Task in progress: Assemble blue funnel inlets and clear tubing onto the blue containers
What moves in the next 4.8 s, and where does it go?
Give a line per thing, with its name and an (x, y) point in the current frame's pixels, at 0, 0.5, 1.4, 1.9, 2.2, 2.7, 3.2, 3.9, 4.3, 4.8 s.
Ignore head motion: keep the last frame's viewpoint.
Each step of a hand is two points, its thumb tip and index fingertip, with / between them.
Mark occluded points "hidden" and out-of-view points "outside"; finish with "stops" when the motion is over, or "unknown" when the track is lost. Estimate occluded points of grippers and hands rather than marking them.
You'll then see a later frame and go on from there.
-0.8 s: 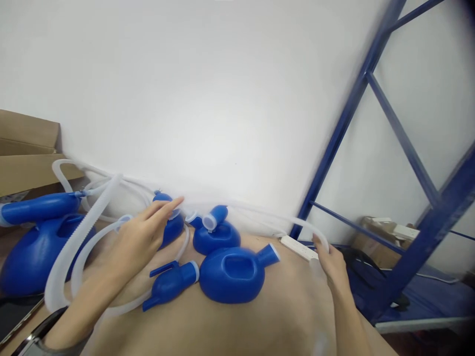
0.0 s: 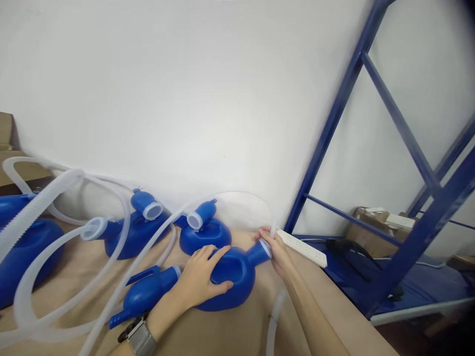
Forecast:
blue plastic container: (226, 279) (228, 280) (229, 282) (229, 283) (230, 284) (230, 283) (231, 285) (231, 287) (230, 285) (221, 293)
clear corrugated tube: (182, 211) (177, 213) (180, 213) (178, 212) (178, 212) (178, 217) (173, 219) (173, 225) (170, 227) (183, 252)
left hand: (227, 282)/(228, 246) (231, 282)/(231, 248) (231, 282)/(230, 248) (233, 284)/(232, 249) (230, 288)/(232, 251) (229, 281)/(229, 248) (231, 285)/(231, 252) (230, 284)/(229, 254) (229, 284)/(229, 254) (253, 260)/(253, 266)
right hand: (259, 227)/(261, 229) (258, 230)/(261, 230) (264, 251)/(262, 229) (255, 233)/(259, 236) (272, 248)/(264, 237) (258, 237)/(263, 237) (273, 245)/(263, 238) (263, 235)/(258, 238) (254, 253)/(260, 239) (256, 266)/(256, 240)

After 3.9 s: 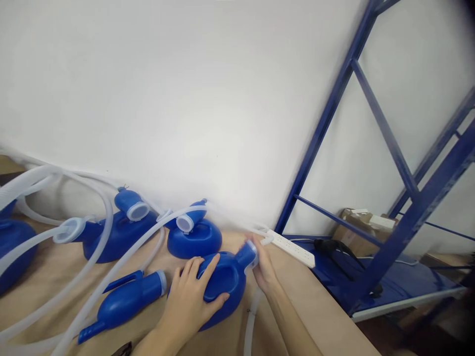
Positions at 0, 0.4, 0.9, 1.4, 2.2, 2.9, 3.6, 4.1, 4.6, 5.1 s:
blue plastic container: (217, 290) (216, 288) (207, 297) (209, 297) (209, 296) (201, 291) stops
blue funnel inlet: (128, 300) (128, 300) (128, 300) (128, 300) (128, 300) (128, 300) (125, 261) (113, 221) (135, 228) (159, 267)
clear corrugated tube: (160, 225) (156, 228) (169, 254) (171, 253) (172, 257) outside (156, 299) (152, 306) (145, 311) (150, 317)
left hand: (217, 287)/(217, 256) (216, 287)/(217, 256) (242, 262)/(241, 268) (237, 257)/(239, 265) (233, 253)/(235, 259) (214, 232)/(216, 233) (129, 268)/(151, 218) (149, 217)/(129, 191) (161, 226)/(128, 214) (165, 250)/(163, 224)
right hand: (252, 236)/(247, 239) (243, 254)/(249, 240) (244, 268)/(245, 241) (247, 259)/(245, 245) (239, 252)/(246, 243) (296, 344)/(292, 326) (235, 253)/(222, 235) (197, 273)/(194, 245) (224, 253)/(215, 242) (236, 248)/(225, 233)

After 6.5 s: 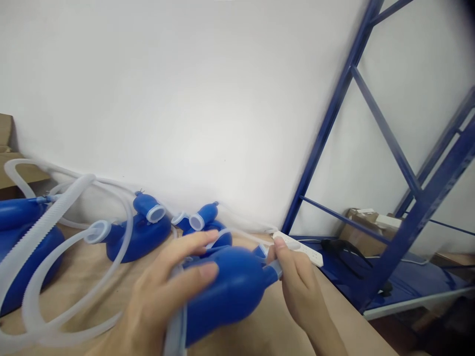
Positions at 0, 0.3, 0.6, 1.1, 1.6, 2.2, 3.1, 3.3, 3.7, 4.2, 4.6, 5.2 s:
blue funnel inlet: (221, 290) (230, 299) (235, 304) (242, 311) (178, 258) (201, 277) (202, 270) (200, 275) (199, 279) (203, 280) (198, 287) (193, 283)
clear corrugated tube: (220, 234) (214, 240) (217, 240) (215, 240) (189, 307) (186, 323) (189, 320) (190, 324) (188, 333) (195, 338) (188, 335) (188, 342)
left hand: (218, 315)/(210, 268) (218, 323)/(213, 300) (215, 302)/(214, 273) (222, 312)/(229, 281) (181, 264)/(173, 235) (208, 276)/(192, 240) (206, 271)/(193, 239) (204, 280)/(192, 245) (203, 288)/(189, 249) (210, 276)/(188, 256) (209, 287)/(194, 250) (187, 294)/(186, 253)
right hand: (275, 237)/(278, 279) (277, 240)/(279, 280) (284, 253)/(281, 291) (277, 249)/(276, 287) (268, 245)/(247, 245) (242, 277)/(238, 243) (250, 265)/(246, 243) (255, 267)/(250, 254) (253, 271)/(242, 278) (250, 269)/(239, 276) (243, 295)/(240, 268) (239, 260)/(244, 286)

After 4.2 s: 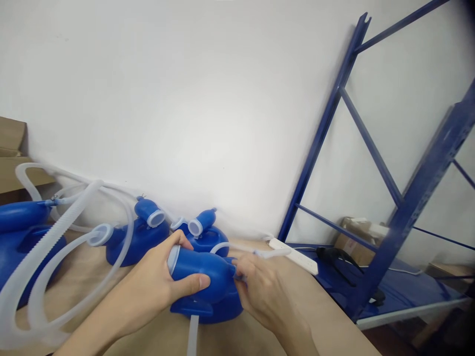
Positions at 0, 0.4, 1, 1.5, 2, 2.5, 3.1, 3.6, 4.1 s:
blue plastic container: (216, 307) (216, 307) (216, 307) (216, 307) (216, 307) (216, 307) (216, 307) (243, 294) (289, 274)
blue funnel inlet: (204, 274) (201, 278) (195, 277) (195, 273) (209, 270) (207, 262) (232, 258) (246, 257) (296, 249)
clear corrugated tube: (193, 333) (187, 329) (189, 334) (183, 329) (195, 326) (196, 318) (166, 299) (158, 283) (246, 267)
left hand: (209, 275)/(189, 257) (208, 283)/(194, 251) (187, 291)/(187, 255) (202, 279)/(189, 254) (214, 258)/(196, 252) (208, 256)/(191, 239) (225, 255)/(211, 249) (240, 264)/(228, 243) (120, 264)/(115, 250)
right hand: (245, 271)/(235, 277) (238, 293)/(236, 269) (235, 261)/(239, 286) (238, 256)/(236, 274) (254, 250)/(244, 259) (243, 261)/(239, 241) (235, 292)/(245, 232) (258, 305)/(252, 240) (298, 268)/(305, 243)

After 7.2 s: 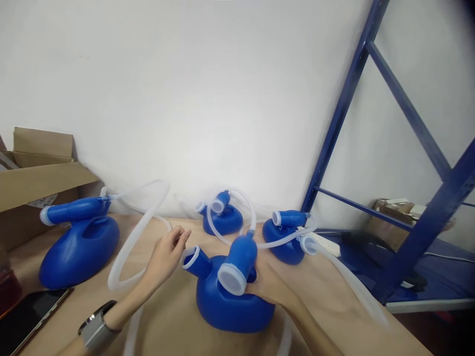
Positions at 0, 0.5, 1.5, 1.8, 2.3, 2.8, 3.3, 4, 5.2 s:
blue plastic container: (235, 297) (229, 300) (228, 306) (229, 307) (232, 303) (233, 301) (229, 291) (219, 286) (219, 286)
blue funnel inlet: (240, 261) (237, 263) (238, 270) (239, 270) (240, 266) (243, 265) (236, 264) (220, 270) (222, 245)
white plastic ring: (191, 258) (188, 262) (186, 270) (186, 270) (188, 267) (176, 252) (155, 284) stops
translucent plastic cap: (232, 280) (227, 284) (229, 290) (229, 290) (230, 286) (233, 281) (222, 282) (185, 270) (178, 272)
white plastic ring: hidden hidden hidden hidden hidden hidden hidden (193, 269) (198, 239)
left hand: (187, 227)/(182, 241) (203, 264)/(203, 256) (191, 284)/(176, 285) (190, 286)/(170, 285) (194, 285)/(178, 284) (190, 253)/(166, 265) (190, 236)/(195, 239) (195, 275)/(209, 243) (185, 258)/(184, 241)
right hand: (231, 289)/(230, 252) (226, 287)/(228, 251) (232, 281)/(232, 264) (234, 280)/(231, 265) (236, 274)/(234, 261) (238, 273)/(236, 263) (232, 265)/(244, 236) (223, 284)/(224, 251) (223, 257)/(224, 227)

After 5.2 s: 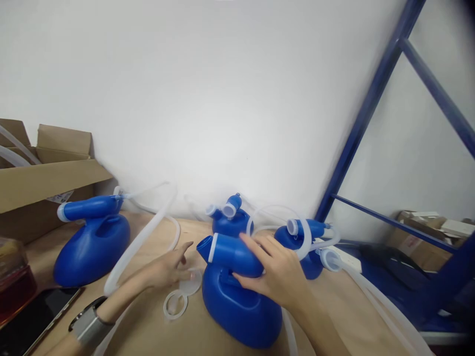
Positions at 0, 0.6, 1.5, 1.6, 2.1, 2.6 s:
blue funnel inlet: (237, 255) (237, 275) (218, 261) (209, 251) (211, 249) (212, 248)
clear corrugated tube: (290, 336) (290, 336) (298, 345) (297, 337) (298, 336) (300, 334)
translucent plastic cap: (191, 282) (182, 279) stops
white plastic ring: (213, 247) (202, 279) (183, 300) stops
left hand: (197, 265)/(194, 245) (203, 290)/(187, 293) (207, 250)/(205, 228) (200, 241)/(199, 224) (203, 240)/(196, 224) (200, 236)/(194, 222)
right hand: (238, 268)/(240, 235) (242, 287)/(236, 252) (224, 279)/(232, 237) (237, 260)/(233, 245) (252, 244)/(238, 238) (254, 245)/(245, 236)

